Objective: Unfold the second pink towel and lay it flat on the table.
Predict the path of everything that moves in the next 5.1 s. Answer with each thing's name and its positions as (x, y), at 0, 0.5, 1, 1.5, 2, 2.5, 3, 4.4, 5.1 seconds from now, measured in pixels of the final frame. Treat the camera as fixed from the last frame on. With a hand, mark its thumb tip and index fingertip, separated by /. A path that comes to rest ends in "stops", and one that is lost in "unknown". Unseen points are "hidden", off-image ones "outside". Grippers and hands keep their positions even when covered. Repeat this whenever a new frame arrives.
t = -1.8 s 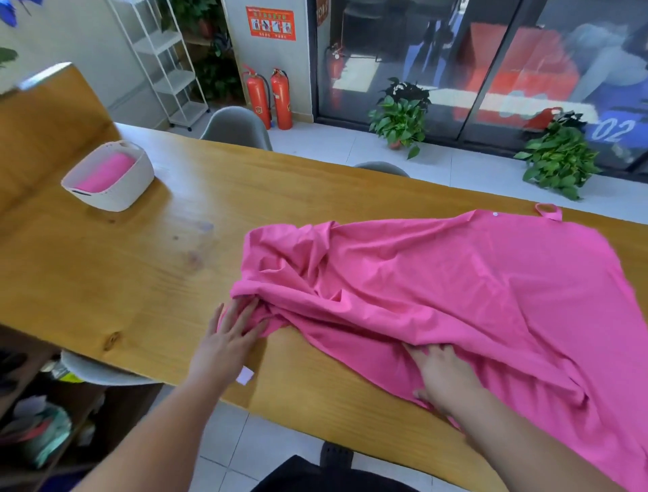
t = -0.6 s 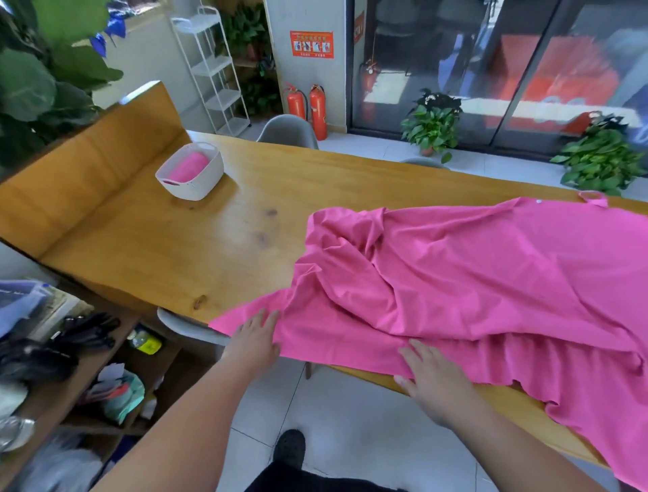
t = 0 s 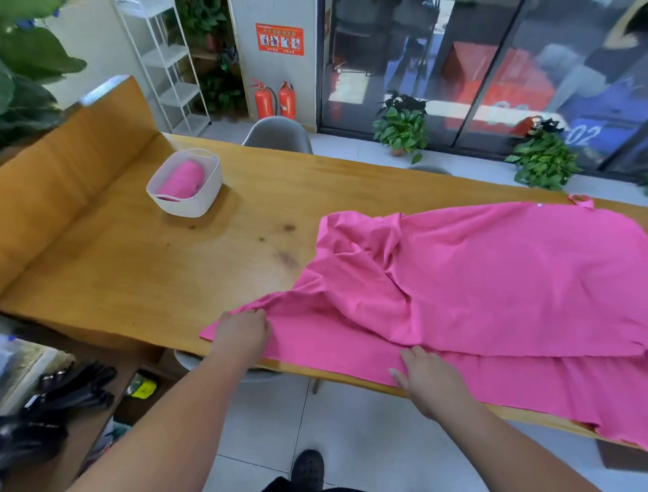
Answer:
large pink towel: (496, 299) (496, 293) (501, 273) (500, 265) (486, 262) (482, 252) (474, 258) (469, 255) (462, 250)
left hand: (261, 319)/(259, 322) (294, 269)/(292, 256) (344, 220)/(339, 201) (372, 230)/(372, 227) (343, 220)/(342, 206) (322, 177)/(318, 155) (330, 245)/(327, 243) (312, 207)/(302, 198) (271, 222)/(270, 206)
right hand: (392, 368)/(405, 360) (409, 304)/(417, 280) (413, 262)/(417, 243) (417, 259)/(418, 252) (412, 251)/(418, 249) (406, 246)/(414, 247) (401, 252)/(411, 242) (401, 249)/(404, 228) (395, 246)/(404, 229)

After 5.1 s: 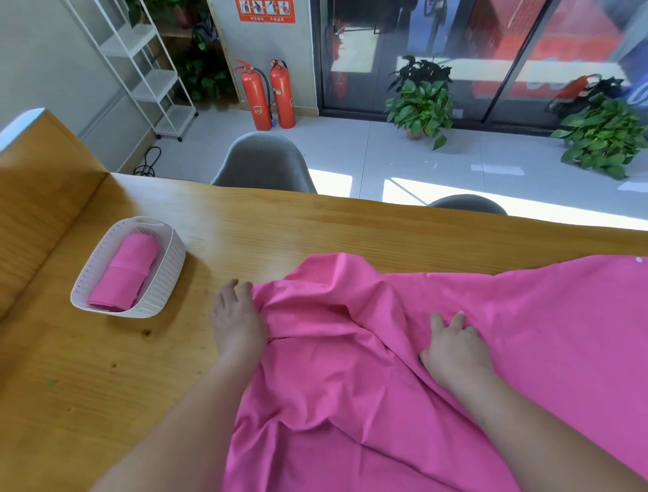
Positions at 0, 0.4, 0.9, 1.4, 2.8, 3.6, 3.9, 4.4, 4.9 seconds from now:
large pink towel: (542, 391) (539, 383) (523, 346) (481, 304) (469, 325) (465, 405) (465, 414) (453, 426) (447, 431)
left hand: (251, 321)/(250, 293) (305, 300)/(303, 282) (307, 238)/(295, 229) (318, 224)/(300, 200) (275, 310)/(261, 280) (161, 452)/(169, 430) outside/(213, 461) outside outside
right hand: (429, 350)/(440, 316) (428, 345)/(441, 314) (434, 297)/(457, 270) (419, 254)/(451, 240) (349, 358)/(357, 325) (353, 481)/(362, 434) outside/(365, 444) outside/(359, 441) outside/(356, 440)

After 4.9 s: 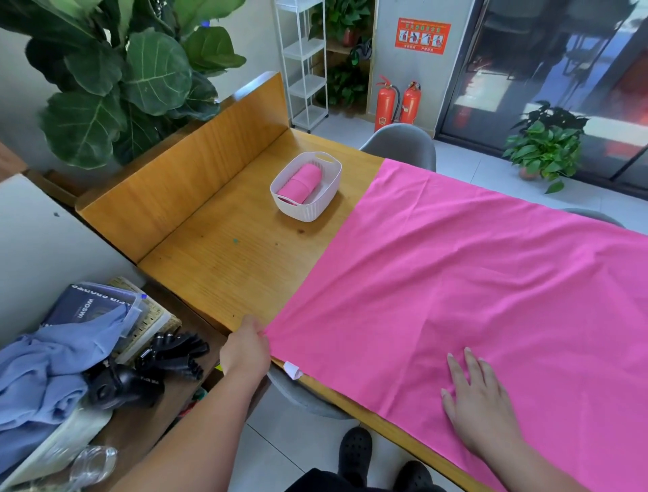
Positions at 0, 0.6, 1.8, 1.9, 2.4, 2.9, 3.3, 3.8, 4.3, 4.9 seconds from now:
large pink towel: (552, 340) (551, 327) (504, 334) (504, 330) (498, 330) (491, 337) (489, 349) (500, 358) (496, 353) (504, 345)
left hand: (257, 336)/(256, 332) (296, 354)/(282, 332) outside outside outside outside outside outside outside outside
right hand: (443, 383)/(452, 349) (463, 446)/(467, 393) outside outside outside outside outside outside outside outside

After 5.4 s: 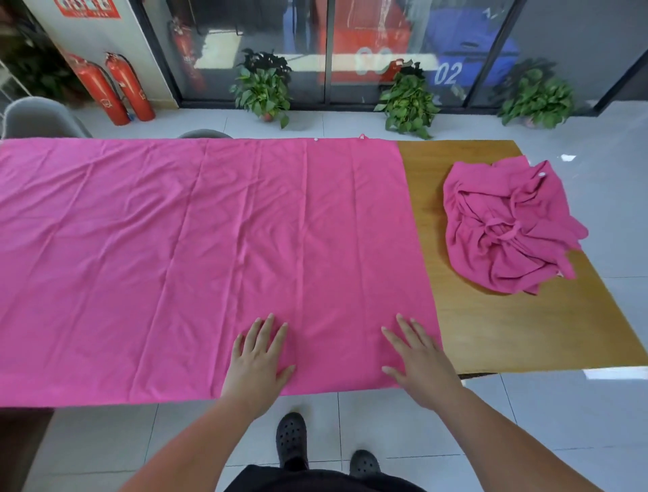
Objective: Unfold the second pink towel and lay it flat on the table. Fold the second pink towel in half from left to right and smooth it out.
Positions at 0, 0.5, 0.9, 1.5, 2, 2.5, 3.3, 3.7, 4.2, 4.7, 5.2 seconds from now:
large pink towel: (187, 249) (191, 245) (202, 232) (202, 232) (202, 232) (202, 232) (204, 257) (190, 276) (172, 276) (174, 276) (172, 271)
left hand: (290, 364)/(280, 325) (323, 411)/(314, 368) (305, 399)/(292, 356) (118, 410)/(96, 373) outside outside outside outside outside outside outside
right hand: (384, 361)/(388, 320) (449, 379)/(436, 337) (401, 367)/(396, 324) (161, 370)/(175, 325) outside/(14, 351) outside outside outside outside outside outside

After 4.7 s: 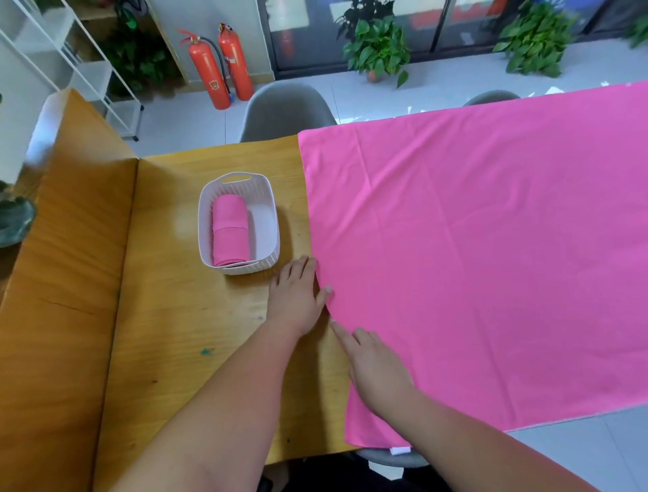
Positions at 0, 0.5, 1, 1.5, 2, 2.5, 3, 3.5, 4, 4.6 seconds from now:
large pink towel: (526, 259) (523, 254) (530, 258) (557, 253) (612, 244) (588, 265) (585, 242) (601, 230) (598, 224) (557, 227)
left hand: (328, 285)/(312, 258) (322, 245)/(327, 230) (311, 233)/(311, 216) (414, 173)/(383, 149) outside/(543, 73) outside outside outside outside outside
right hand: (361, 363)/(335, 318) (353, 347)/(355, 339) (368, 368)/(342, 337) (463, 321)/(483, 268) outside outside outside outside outside outside

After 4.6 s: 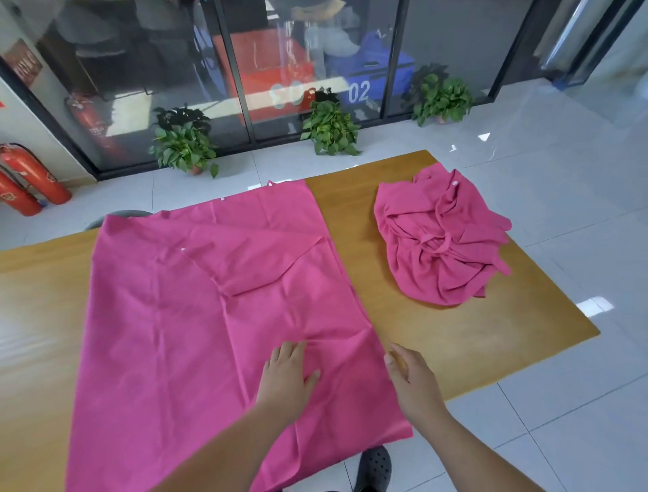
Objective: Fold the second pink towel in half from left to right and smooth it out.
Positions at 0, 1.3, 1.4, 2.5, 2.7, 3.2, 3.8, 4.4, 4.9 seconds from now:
large pink towel: (228, 325) (238, 361) (240, 362) (239, 352) (240, 357) (244, 358) (244, 363) stops
left hand: (315, 368)/(304, 338) (279, 489)/(281, 467) outside/(270, 482) outside outside outside outside outside/(243, 483) outside/(247, 490)
right hand: (388, 355)/(388, 343) (411, 402)/(401, 394) (420, 421)/(406, 418) (416, 427)/(409, 429) (414, 430)/(414, 422) (419, 435)/(422, 413) (418, 429)/(424, 412) (432, 429)/(415, 410) (417, 438)/(409, 429)

